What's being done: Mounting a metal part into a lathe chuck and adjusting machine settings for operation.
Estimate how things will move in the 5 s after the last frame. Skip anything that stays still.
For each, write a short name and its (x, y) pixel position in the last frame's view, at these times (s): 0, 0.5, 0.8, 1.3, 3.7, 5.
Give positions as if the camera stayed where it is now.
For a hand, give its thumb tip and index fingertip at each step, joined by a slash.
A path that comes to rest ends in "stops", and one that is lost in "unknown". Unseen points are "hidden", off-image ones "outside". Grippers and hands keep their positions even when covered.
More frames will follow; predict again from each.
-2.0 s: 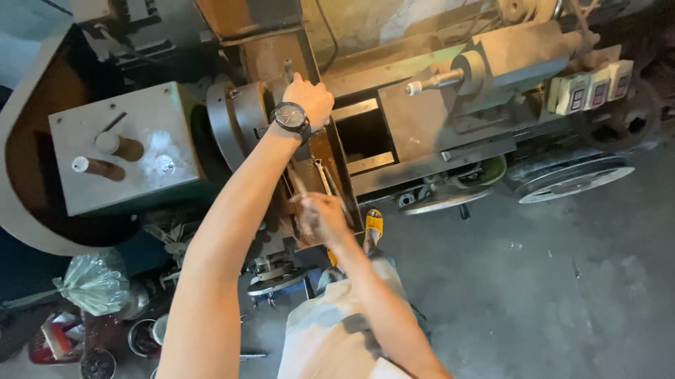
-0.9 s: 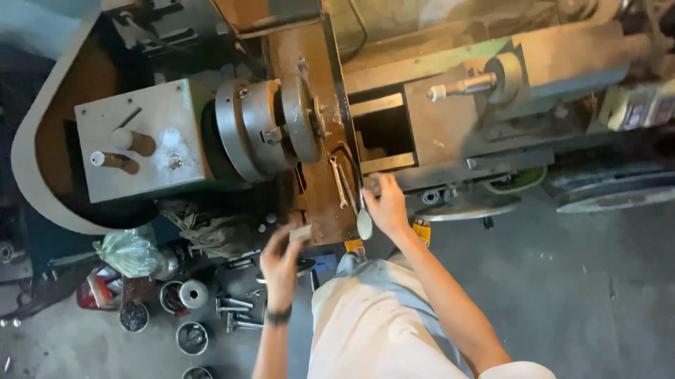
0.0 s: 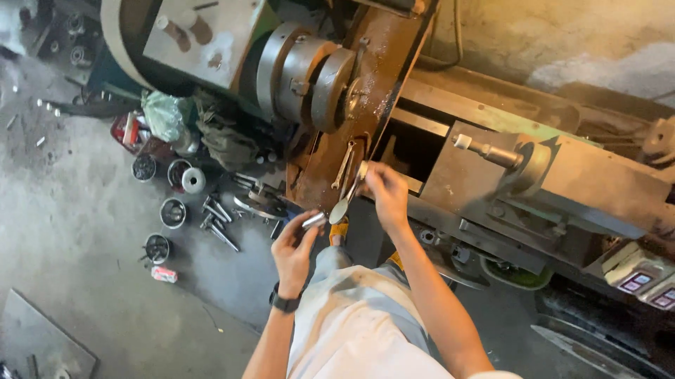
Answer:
smooth steel cylindrical plug: (313, 221) (332, 222) (306, 224) (263, 211) hidden (200, 52)
small steel gear: (363, 171) (350, 220) (317, 226) (299, 226) (366, 85) hidden
curved gray-green chuck guard: hidden hidden hidden hidden outside (313, 95)
grinding carriage with spindle and motor: (606, 192) (606, 192) (606, 192) (606, 192) (606, 192) (550, 161)
left hand: (317, 227)/(309, 214) (333, 229)/(331, 212) (307, 229)/(309, 213) (258, 215)/(262, 202) outside (301, 175)/(260, 160)
right hand: (366, 172)/(363, 167) (348, 231)/(355, 207) (314, 233)/(313, 215) (285, 223)/(285, 223) (440, 314)/(461, 327) (431, 295)/(424, 290)

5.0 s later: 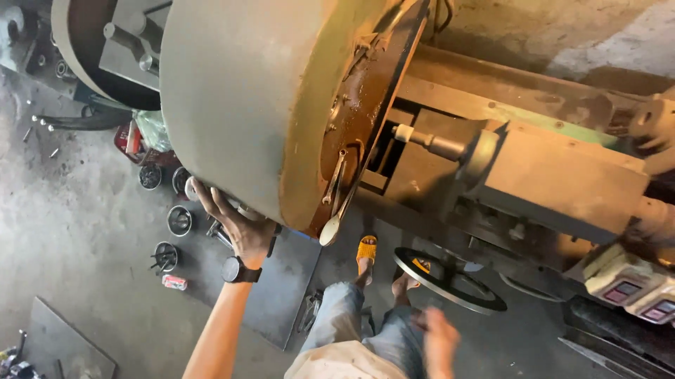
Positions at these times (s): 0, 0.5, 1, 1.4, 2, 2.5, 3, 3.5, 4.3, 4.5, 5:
large handwheel with crank: (449, 280) (448, 279) (451, 285) (462, 291) (462, 291) (462, 291) (462, 291) (450, 287) (461, 312) (462, 303) (458, 304)
grinding carriage with spindle and motor: (564, 179) (508, 163) (472, 150) (475, 175) (475, 175) (475, 175) (475, 175) (463, 141) (464, 145) (459, 131) (471, 149)
left hand: (271, 197)/(214, 186) (294, 308)/(286, 287) (307, 321)/(304, 317) (444, 303)/(447, 288) (554, 259)/(548, 227) (549, 252)/(534, 221) (466, 297)/(471, 283) (330, 305)/(331, 300) (264, 248)/(228, 229) (265, 245)/(234, 226) (256, 243)/(235, 224)
right hand: (436, 314)/(429, 308) (470, 317)/(461, 323) (478, 298)/(476, 288) (584, 343)/(584, 351) (587, 278)/(671, 283) (628, 282)/(653, 276) (623, 318)/(612, 329) (483, 320)/(488, 325) (406, 313)/(414, 311) (388, 290)/(392, 294) (466, 340)/(466, 340)

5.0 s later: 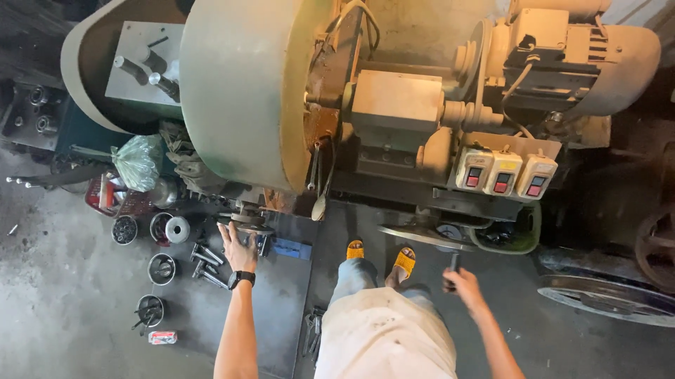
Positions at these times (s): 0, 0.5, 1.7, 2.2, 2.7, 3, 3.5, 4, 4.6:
large handwheel with crank: (426, 238) (425, 237) (422, 235) (427, 237) (429, 239) (426, 239) (442, 235) (421, 236) (421, 236)
grinding carriage with spindle and motor: (397, 102) (398, 101) (391, 100) (381, 101) (376, 100) (388, 103) (400, 102) stops
left hand: (252, 235)/(231, 223) (255, 235)/(231, 222) (251, 234)/(229, 221) (335, 280)/(328, 265) (407, 268)/(406, 251) (380, 270)/(380, 253) (428, 236)/(434, 219) (463, 202)/(480, 181) (443, 215)/(447, 186)
right hand: (443, 274)/(443, 275) (452, 270)/(455, 276) (458, 268)/(456, 273) (392, 259)/(391, 264) (394, 264)/(389, 263) (453, 274)/(451, 277) (501, 237)/(502, 232) (491, 220)/(509, 190) (492, 222)/(512, 196)

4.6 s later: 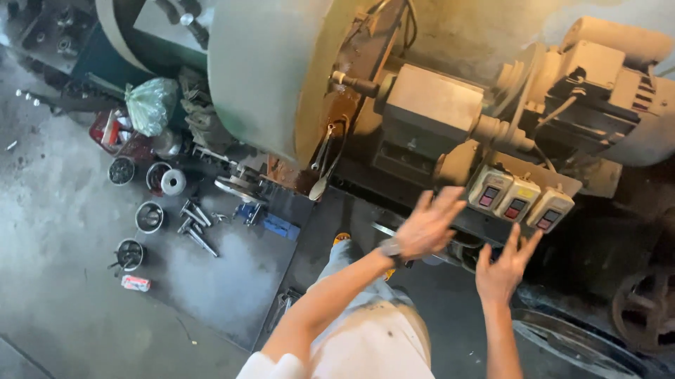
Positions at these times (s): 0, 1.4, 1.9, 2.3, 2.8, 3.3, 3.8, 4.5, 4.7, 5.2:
smooth steel cylindrical plug: (193, 26) hidden hidden (198, 22) (265, 81) (336, 143) (350, 111) (338, 79) stops
small steel gear: hidden hidden hidden hidden hidden hidden (344, 101) (334, 69) stops
curved gray-green chuck guard: (276, 74) hidden outside stops
grinding carriage with spindle and motor: (432, 105) hidden (497, 162) (497, 153) (498, 133) stops

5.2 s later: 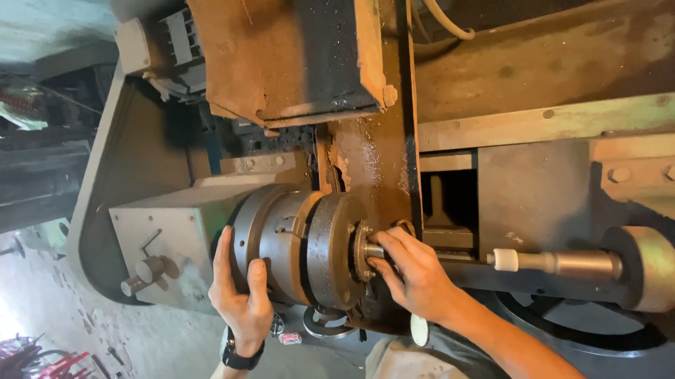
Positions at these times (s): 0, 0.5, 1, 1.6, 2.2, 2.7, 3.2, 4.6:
metal spoon: (420, 325) (420, 325) (420, 325) (420, 325) (420, 325) (420, 325) (413, 297) (337, 336)
round steel lathe chuck: (296, 247) (293, 247) (293, 247) (293, 243) (289, 260) (287, 282) (272, 302) (288, 237)
left hand: (253, 260)/(224, 232) (255, 279)/(222, 245) (256, 279)/(226, 245) (253, 276)/(223, 239) (246, 302)/(213, 264) (245, 291)/(211, 272) (252, 286)/(210, 269) (380, 242)/(385, 223)
right hand: (371, 258)/(371, 240) (375, 172)/(331, 187) (363, 176)/(327, 191) (361, 180)/(328, 190) (368, 194)/(374, 179) (423, 337)/(433, 318) (402, 324)/(426, 302) (330, 356)/(330, 375)

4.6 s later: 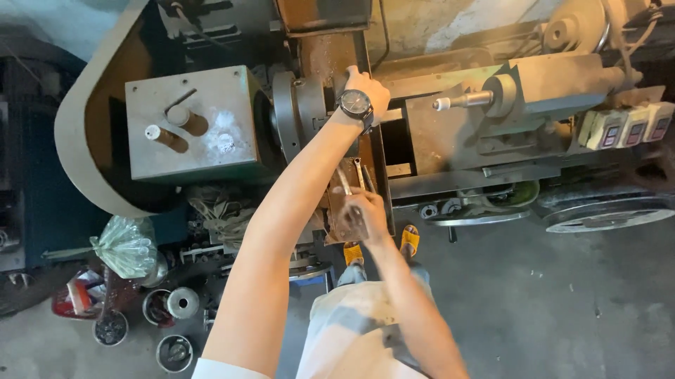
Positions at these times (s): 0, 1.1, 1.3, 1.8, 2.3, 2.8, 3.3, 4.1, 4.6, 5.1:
smooth steel cylindrical plug: hidden hidden hidden (396, 70) (373, 45) (378, 43) (396, 242) (293, 182) (218, 138) (218, 138)
small steel gear: hidden hidden hidden hidden hidden (428, 171) (408, 246) hidden hidden hidden
metal spoon: (347, 189) (342, 190) (357, 198) (383, 205) (372, 204) stops
dirty olive rag: (224, 218) (224, 218) (224, 218) (224, 218) (224, 218) (224, 218) (224, 218) hidden hidden (238, 340)
left hand: (375, 107)/(374, 104) (383, 117)/(372, 102) (385, 109)/(370, 107) (404, 74)/(394, 76) (384, 47)/(371, 46) (381, 45)/(371, 37) (396, 247)/(392, 237) (226, 192)/(242, 156) (228, 195)/(181, 198) outside/(219, 369)
right hand: (344, 202)/(347, 213) (340, 198)/(327, 193) (372, 221)/(359, 225) (387, 207)/(392, 188) (375, 117)/(364, 104) (415, 179)/(418, 168) (406, 245)/(397, 236) (409, 242)/(400, 245) (402, 263)/(397, 263) (200, 343)/(220, 302)

